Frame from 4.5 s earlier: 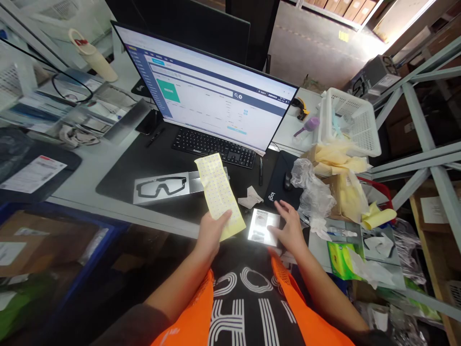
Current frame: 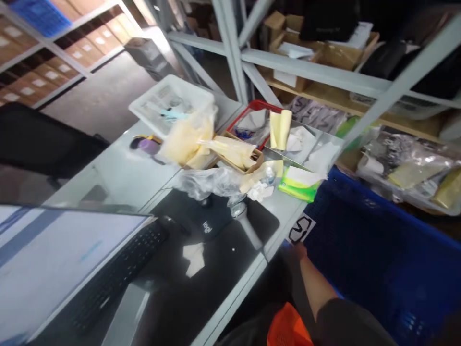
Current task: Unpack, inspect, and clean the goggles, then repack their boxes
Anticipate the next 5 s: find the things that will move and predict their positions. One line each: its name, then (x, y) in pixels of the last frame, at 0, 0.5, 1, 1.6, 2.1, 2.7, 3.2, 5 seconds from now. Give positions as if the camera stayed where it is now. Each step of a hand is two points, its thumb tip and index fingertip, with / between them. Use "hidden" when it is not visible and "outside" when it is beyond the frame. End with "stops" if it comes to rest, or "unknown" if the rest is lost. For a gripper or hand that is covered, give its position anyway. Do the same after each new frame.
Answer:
long silver goggles box: (128, 315) outside (149, 324) (139, 323) stops
clear plastic bag: (209, 182) (209, 182) (209, 182) (209, 182) (194, 191) (160, 254) outside outside
crumpled white tissue: (261, 191) (261, 191) (257, 189) (233, 192) (204, 216) (213, 259) (232, 343) outside

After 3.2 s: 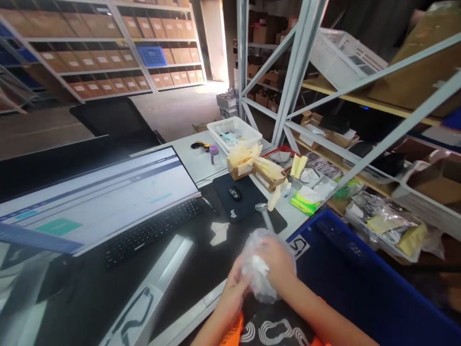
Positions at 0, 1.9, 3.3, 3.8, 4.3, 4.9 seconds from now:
long silver goggles box: (148, 293) (148, 293) (148, 293) (148, 293) (169, 277) (173, 298)
clear plastic bag: (267, 261) (396, 279) hidden hidden hidden hidden
crumpled white tissue: (259, 265) (410, 298) hidden hidden hidden hidden
left hand: (253, 273)/(250, 255) (416, 282)/(392, 270) (310, 299)/(297, 280) outside outside (156, 339)/(144, 306)
right hand: (258, 265)/(251, 257) (444, 315)/(432, 287) unknown

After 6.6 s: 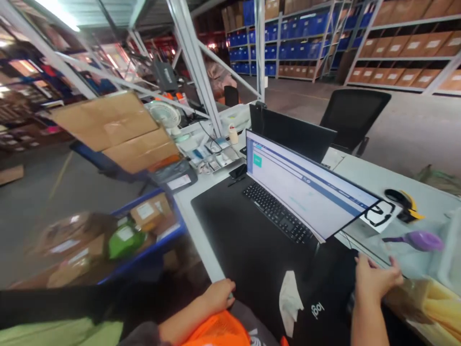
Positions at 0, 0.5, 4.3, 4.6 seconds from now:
left hand: (232, 301)/(234, 293) (216, 307)/(217, 302) unknown
right hand: (360, 254)/(390, 256) (318, 301)/(333, 294) unknown

